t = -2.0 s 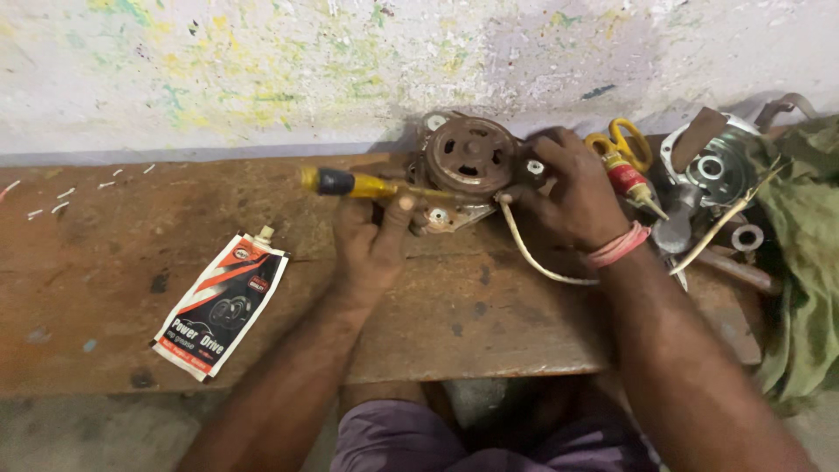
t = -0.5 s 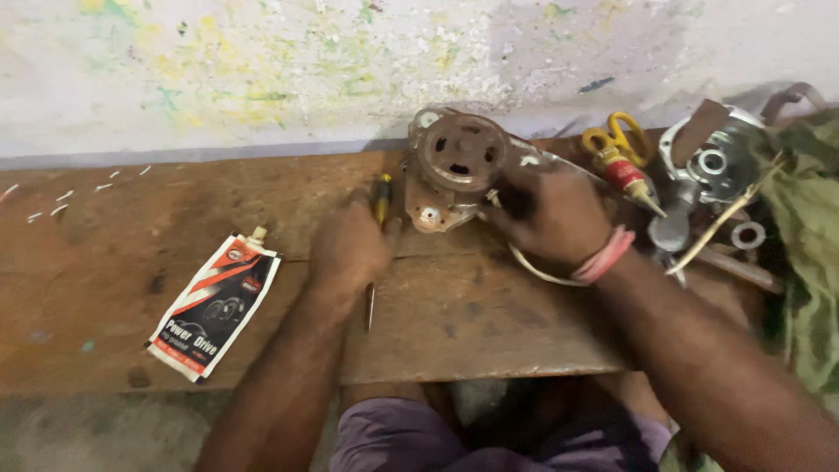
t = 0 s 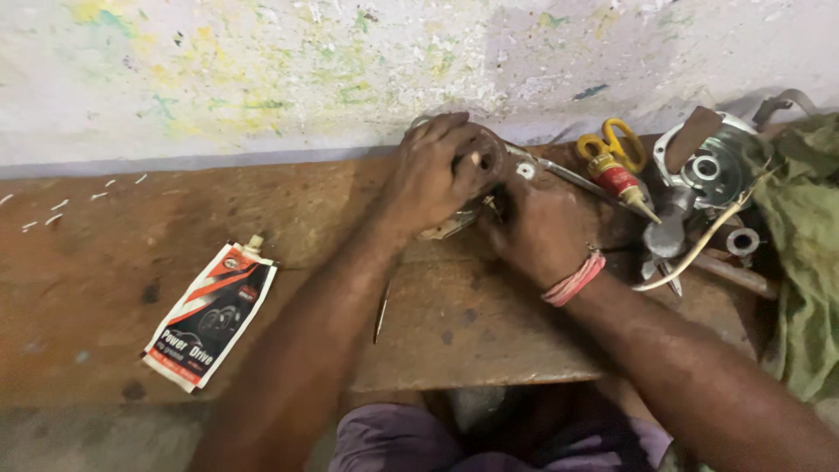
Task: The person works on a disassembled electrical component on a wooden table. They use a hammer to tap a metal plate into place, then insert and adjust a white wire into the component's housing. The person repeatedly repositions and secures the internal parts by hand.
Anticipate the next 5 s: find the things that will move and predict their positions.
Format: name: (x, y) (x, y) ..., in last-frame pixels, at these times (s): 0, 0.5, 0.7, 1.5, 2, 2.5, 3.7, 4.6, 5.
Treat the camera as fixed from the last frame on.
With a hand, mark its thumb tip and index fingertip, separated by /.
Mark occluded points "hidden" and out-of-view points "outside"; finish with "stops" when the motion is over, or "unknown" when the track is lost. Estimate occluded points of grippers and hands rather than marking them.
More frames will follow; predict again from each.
yellow and black screwdriver: (385, 286) (385, 286) (385, 286) (385, 286) (385, 286) (385, 286) (447, 307) (588, 184) (581, 197)
white sleeved wire: (642, 287) (637, 287) (647, 287) (644, 289) (647, 284) (644, 285) (566, 292) stops
left hand: (477, 154)/(479, 128) (473, 160)/(482, 134) (472, 205)/(492, 153) (476, 217)/(491, 157) (478, 215)/(488, 156) (485, 209)/(487, 154) (491, 213)/(488, 155) (480, 215)/(485, 156) (482, 217)/(485, 153)
right hand: (482, 213)/(499, 186) (487, 204)/(492, 184) (492, 204)/(491, 184) (488, 234)/(499, 196) (497, 215)/(495, 201) (496, 203)/(495, 199) (523, 328)/(479, 290) (518, 210)/(520, 185) (518, 208)/(518, 197)

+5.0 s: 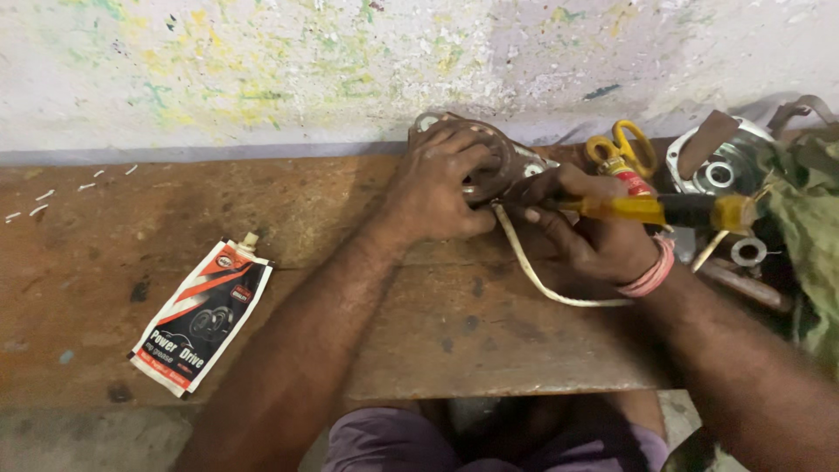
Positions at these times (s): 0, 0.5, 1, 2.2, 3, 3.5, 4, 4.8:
yellow and black screwdriver: (613, 208) (604, 215) (595, 231) (643, 154) (509, 183) (679, 133) (654, 140) (652, 161)
left hand: (489, 221)/(493, 155) (488, 218)/(493, 154) (484, 218)/(490, 155) (502, 210)/(494, 163) (494, 210)/(504, 154) (492, 218)/(491, 158) stops
right hand: (529, 213)/(530, 202) (532, 218)/(536, 205) (526, 219)/(529, 211) (548, 187)/(551, 172) (502, 200)/(500, 184) (567, 170)/(567, 167) (542, 185)/(550, 172) (534, 190)/(553, 187)

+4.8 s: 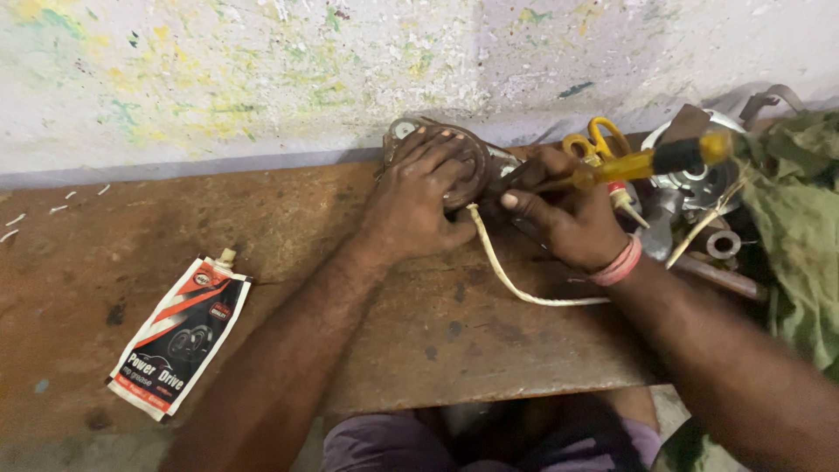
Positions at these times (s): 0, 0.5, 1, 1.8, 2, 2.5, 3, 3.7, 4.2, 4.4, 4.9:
rusty electric motor: (444, 172) (449, 168) (446, 170) (446, 170) (449, 171) (450, 170) (452, 171) (462, 168) (464, 170) (466, 178) (472, 181)
yellow and black screwdriver: (610, 172) (497, 212) (473, 244) (471, 247) (498, 210) (482, 172) (487, 191) (483, 197) (481, 216) (568, 141) (557, 158)
left hand: (467, 224)/(465, 165) (479, 227)/(474, 187) (471, 222)/(467, 164) (472, 216)/(468, 175) (475, 212)/(471, 166) (475, 212)/(488, 172) (450, 183)/(416, 110) (439, 166)/(430, 124) (437, 230)/(453, 180) (442, 230)/(446, 186) (480, 240)/(466, 206)
right hand: (508, 196)/(526, 193) (498, 213)/(490, 182) (495, 218)/(478, 174) (493, 210)/(488, 185) (507, 199)/(508, 162) (489, 204)/(492, 160) (498, 198)/(499, 157) (468, 218)/(519, 165) (476, 216)/(515, 161) (540, 168)/(576, 138) (563, 199)/(570, 161)

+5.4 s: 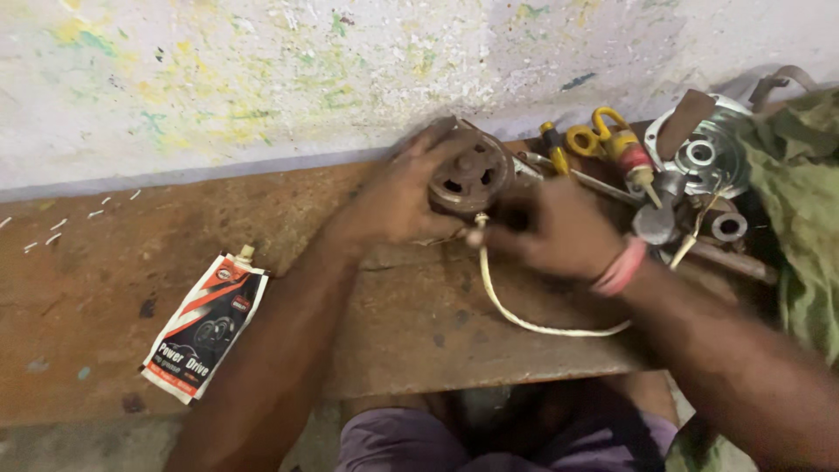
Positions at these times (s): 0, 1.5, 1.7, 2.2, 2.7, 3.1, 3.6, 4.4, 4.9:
rusty electric motor: (464, 176) (455, 174) (454, 173) (455, 174) (450, 173) stops
white sleeved wire: (547, 330) (560, 309) (559, 310) (561, 311) (558, 312) (561, 310) (558, 309) stops
left hand: (470, 238)/(471, 135) (472, 226)/(453, 130) (471, 225)/(452, 129) (471, 224)/(453, 131) (483, 211)/(459, 131) (489, 205)/(459, 134) (491, 206)/(469, 144) stops
right hand: (475, 239)/(489, 221) (500, 200)/(509, 191) (497, 199)/(499, 187) (493, 194)/(496, 192) (499, 195)/(505, 192) (498, 194)/(504, 198) (507, 204)/(502, 192) (496, 188)/(501, 198) (496, 192)/(495, 198)

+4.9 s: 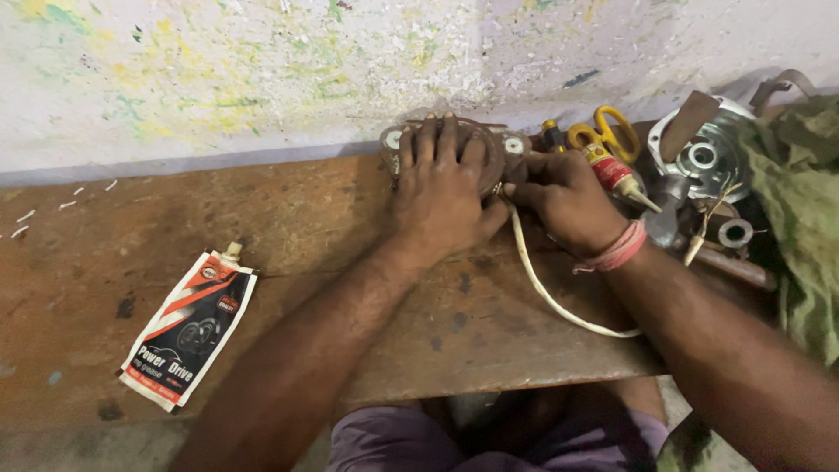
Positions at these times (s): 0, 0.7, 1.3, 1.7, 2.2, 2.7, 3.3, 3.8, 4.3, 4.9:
yellow and black screwdriver: (556, 146) (556, 146) (584, 141) (669, 126) (621, 171) (583, 204) (536, 226) (564, 125) (558, 135) (558, 135)
left hand: (500, 207)/(475, 137) (504, 208)/(480, 142) (507, 208)/(479, 130) (507, 207)/(477, 129) (505, 209)/(476, 129) (490, 215)/(477, 129) (487, 210)/(479, 133) (505, 207)/(479, 127) (490, 224)/(476, 125) (487, 218)/(467, 122)
right hand: (507, 189)/(505, 195) (555, 212)/(583, 181) (556, 177)/(563, 169) (559, 170)/(561, 173) (523, 196)/(521, 184) (511, 196)/(522, 191) (510, 210)/(510, 198) (554, 192)/(571, 169) (517, 203)/(522, 192) (519, 201)/(518, 194)

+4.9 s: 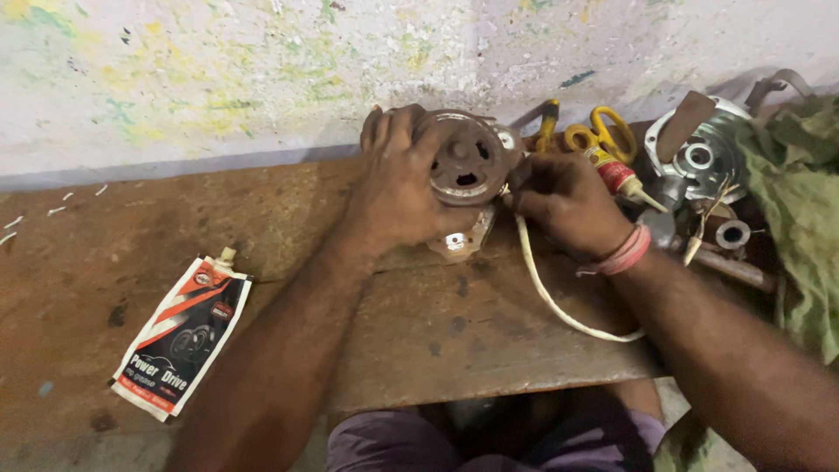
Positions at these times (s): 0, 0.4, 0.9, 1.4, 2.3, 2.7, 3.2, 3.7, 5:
white sleeved wire: (564, 317) (567, 315) (575, 311) (579, 305) (570, 308) (565, 308) stops
left hand: (477, 221)/(455, 124) (477, 214)/(455, 125) (486, 212)/(449, 122) (483, 211)/(445, 118) (483, 218)/(441, 120) (480, 221)/(451, 124) (479, 220)/(458, 124) (470, 219)/(451, 124) (394, 114)/(383, 142)
right hand: (508, 203)/(507, 197) (512, 197)/(514, 183) (517, 182)/(529, 183) (520, 183)/(519, 174) (512, 183)/(514, 177) (513, 192)/(513, 177) (499, 205)/(512, 194) (502, 201)/(496, 182) (476, 212)/(486, 133)

